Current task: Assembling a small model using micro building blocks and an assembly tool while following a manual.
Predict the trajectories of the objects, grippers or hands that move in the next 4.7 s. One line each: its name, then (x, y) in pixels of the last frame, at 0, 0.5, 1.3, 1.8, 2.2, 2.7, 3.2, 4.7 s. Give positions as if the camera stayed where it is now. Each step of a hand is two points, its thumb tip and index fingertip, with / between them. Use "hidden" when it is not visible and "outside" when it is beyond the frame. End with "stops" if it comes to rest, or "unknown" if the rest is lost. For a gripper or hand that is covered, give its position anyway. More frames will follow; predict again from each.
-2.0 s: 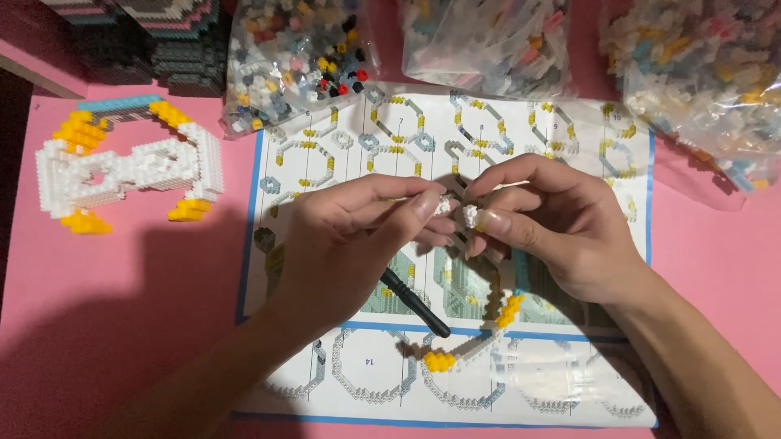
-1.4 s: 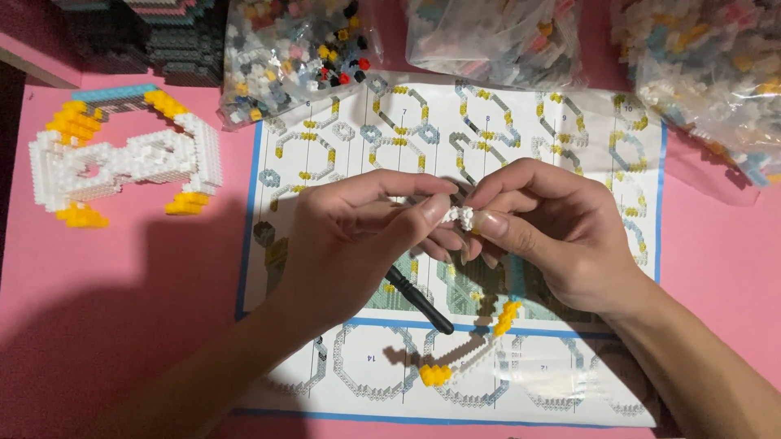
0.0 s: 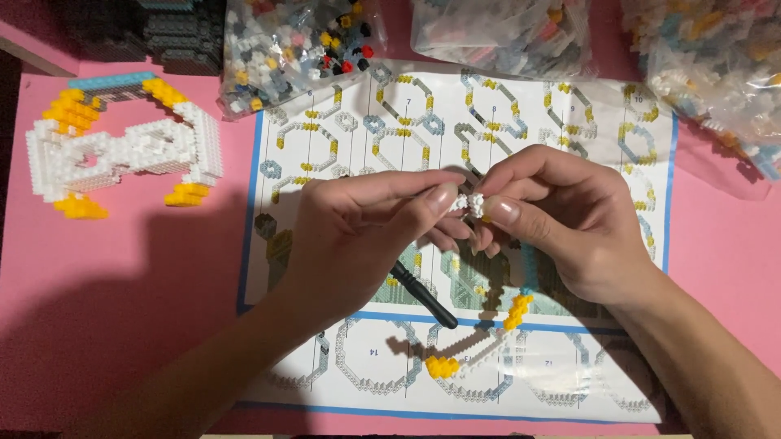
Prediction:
curved white, yellow and blue block assembly: (530, 271) (533, 271) (528, 268) (533, 270) (534, 256) (556, 242) (426, 212) (487, 223)
small black hammer: (412, 284) (412, 284) (412, 284) (412, 284) (412, 284) (412, 284) (412, 284) (466, 244)
small white micro block: (460, 202) (461, 204) (462, 201) (467, 204) (454, 181) hidden hidden hidden
left hand: (443, 203)/(458, 178) (444, 201)/(462, 181) (447, 204)/(463, 190) (450, 208)/(468, 197) (437, 181)/(451, 164) (380, 226)/(365, 175) (316, 289)/(285, 228) (388, 322)/(378, 237)
right hand: (496, 209)/(481, 197) (495, 209)/(481, 198) (490, 208)/(481, 202) (487, 210)/(482, 203) (500, 208)/(486, 198) (497, 180)/(492, 199) (411, 250)/(432, 218) (528, 285)/(538, 272)

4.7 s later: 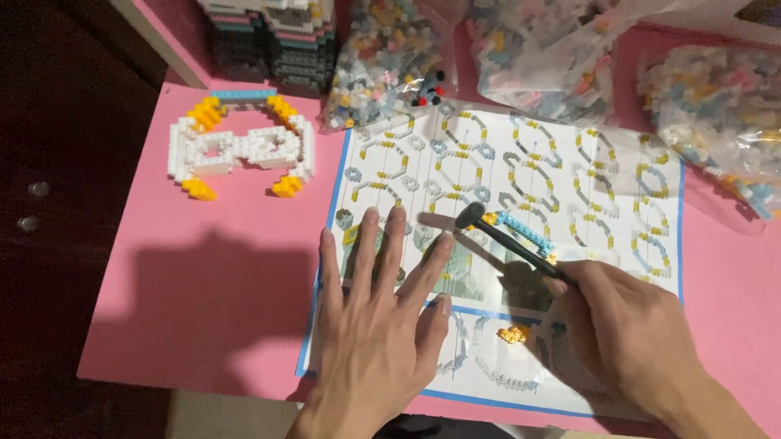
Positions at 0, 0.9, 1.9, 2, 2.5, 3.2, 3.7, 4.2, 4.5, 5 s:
curved white, yellow and blue block assembly: (527, 234) (527, 234) (527, 234) (527, 234) (527, 234) (563, 279) (620, 255) (605, 238) (602, 241) (587, 265)
small black hammer: (512, 246) (599, 281) (590, 356) (566, 293) (426, 246) (433, 252) stops
left hand: (448, 303)/(449, 228) (448, 298)/(449, 230) (452, 299)/(449, 228) (460, 299)/(443, 226) (438, 290)/(419, 220) (443, 282)/(420, 212) (412, 59)/(437, 99) (419, 124)/(421, 169) (411, 117)/(416, 162) (411, 118)/(418, 163)
right hand: (561, 287)/(569, 278) (638, 329)/(642, 315) (623, 400)/(627, 395) (606, 347)/(611, 337) (433, 293)/(472, 283) (490, 228)/(489, 207) (555, 208)/(536, 193) (561, 207)/(559, 193) (555, 207)/(551, 194) (523, 220)/(511, 162)

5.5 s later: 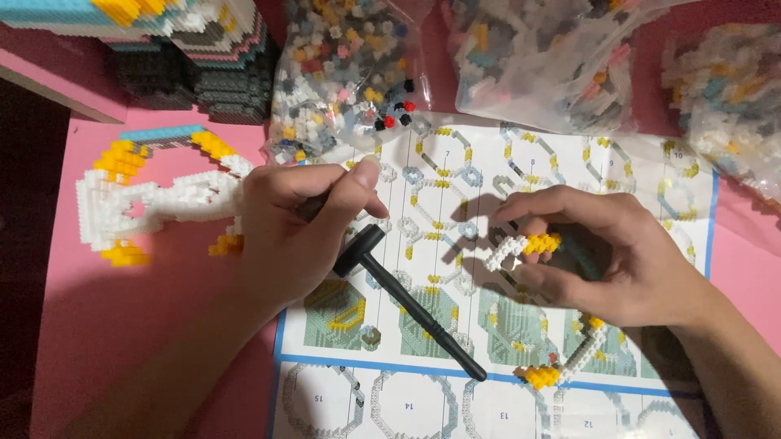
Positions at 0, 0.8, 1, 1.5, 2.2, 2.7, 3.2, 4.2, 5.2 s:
curved white, yellow and blue block assembly: (588, 262) (579, 255) (579, 254) (578, 250) (573, 251) (571, 248) (557, 257) (608, 335) (608, 335)
left hand: (371, 169)/(380, 221) (373, 168)/(346, 235) (372, 165)/(339, 236) (372, 164)/(351, 233) (370, 162)/(352, 232) (370, 160)/(345, 227) (370, 161)/(382, 214) (380, 177)/(389, 231) (397, 226)/(425, 223)
right hand: (524, 268)/(501, 220) (514, 269)/(504, 228) (509, 275)/(504, 228) (507, 270)/(501, 238) (507, 277)/(499, 243) (508, 271)/(501, 246) (491, 277)/(484, 245) outside/(692, 4) (661, 181)/(678, 174)

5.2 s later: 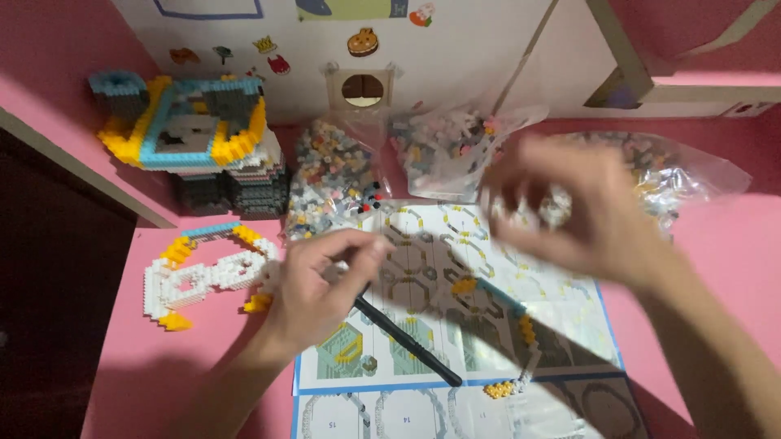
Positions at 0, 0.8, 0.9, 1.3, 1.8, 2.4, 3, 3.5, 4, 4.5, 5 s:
curved white, yellow and blue block assembly: (503, 298) (514, 350) (519, 347) (514, 333) (484, 345) (477, 348) (476, 345) stops
long white micro block: hidden (421, 265) (420, 264) (422, 266) (427, 287) (429, 289) (425, 291) stops
left hand: (378, 251)/(393, 254) (413, 279)/(419, 268) (409, 274)/(414, 274) (410, 275)/(417, 272) (421, 291)/(428, 288) (426, 296)/(429, 292) (427, 300)/(430, 293) (428, 302)/(430, 295) stops
right hand: (493, 209)/(494, 204) (438, 313)/(427, 267) (439, 302)/(428, 275) (467, 302)/(465, 296) (457, 302)/(450, 298) (452, 310)/(446, 305) (452, 309)/(447, 305) (451, 312)/(447, 308) (450, 313)/(447, 309) (447, 312)/(444, 311) (443, 311)/(439, 310)

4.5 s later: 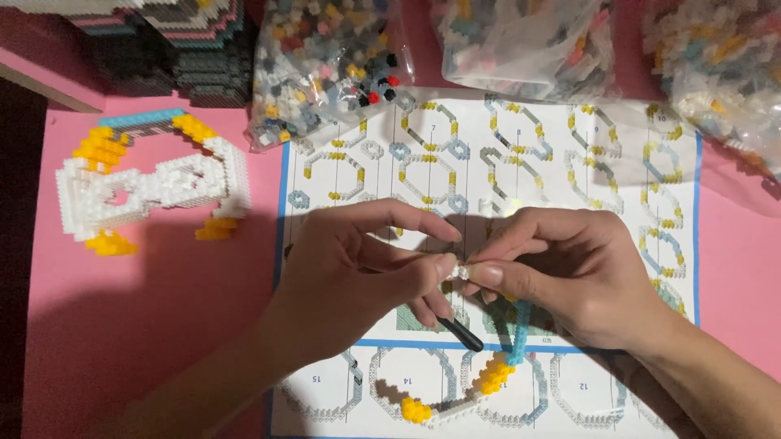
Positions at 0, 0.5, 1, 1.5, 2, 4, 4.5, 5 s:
curved white, yellow and blue block assembly: (520, 333) (517, 334) (509, 327) (508, 323) (586, 294) (541, 244) stops
long white micro block: (456, 271) (456, 269) (469, 250) (459, 247) (465, 253) (438, 249) stops
left hand: (454, 265)/(459, 249) (453, 270)/(456, 249) (454, 251)/(440, 230) (441, 253)/(428, 209) (364, 164)/(352, 217) (337, 156)/(346, 155) (342, 156)/(347, 154) (354, 165)/(352, 158)
right hand: (482, 273)/(477, 271) (477, 274)/(471, 269) (486, 286)/(469, 248) (485, 266)/(476, 269) (528, 236)/(511, 241) unknown

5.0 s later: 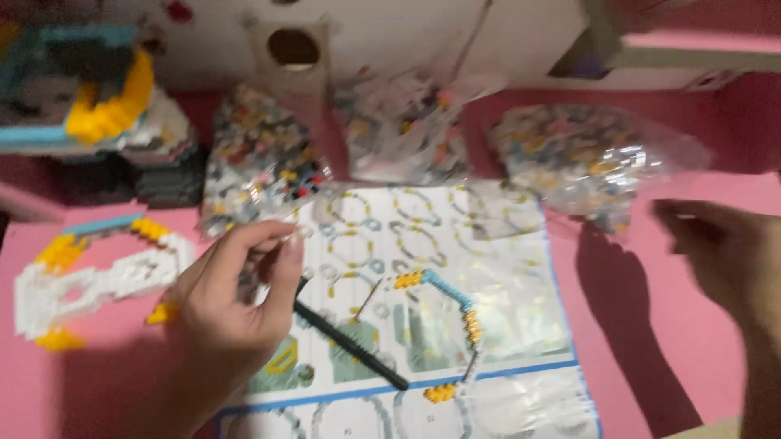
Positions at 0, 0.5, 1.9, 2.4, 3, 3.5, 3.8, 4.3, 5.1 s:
curved white, yellow and blue block assembly: (450, 290) (450, 290) (450, 290) (450, 290) (464, 313) (499, 320) (500, 321) (482, 324) (470, 330)
long white micro block: (369, 299) (369, 299) (369, 299) (369, 299) (389, 322) (438, 344) (441, 344) (421, 348) (420, 345)
small white micro block: hidden hidden hidden hidden (355, 346) (359, 338) (381, 346) (377, 348) (377, 340)
left hand: (290, 243)/(288, 238) (282, 242)/(272, 223) (424, 391)/(445, 387) (375, 347)/(375, 338) (309, 352)/(385, 355) (316, 344)/(389, 341) (369, 347)/(400, 337) (374, 352)/(399, 344) (373, 349)/(382, 334)
right hand: (670, 225)/(669, 200) (629, 206)/(635, 200) (486, 399)/(524, 397) (417, 341)/(411, 318) (408, 325)/(403, 299) (453, 329)/(429, 329) (447, 338)/(438, 333) (424, 342)/(429, 342) (423, 342)/(427, 337)

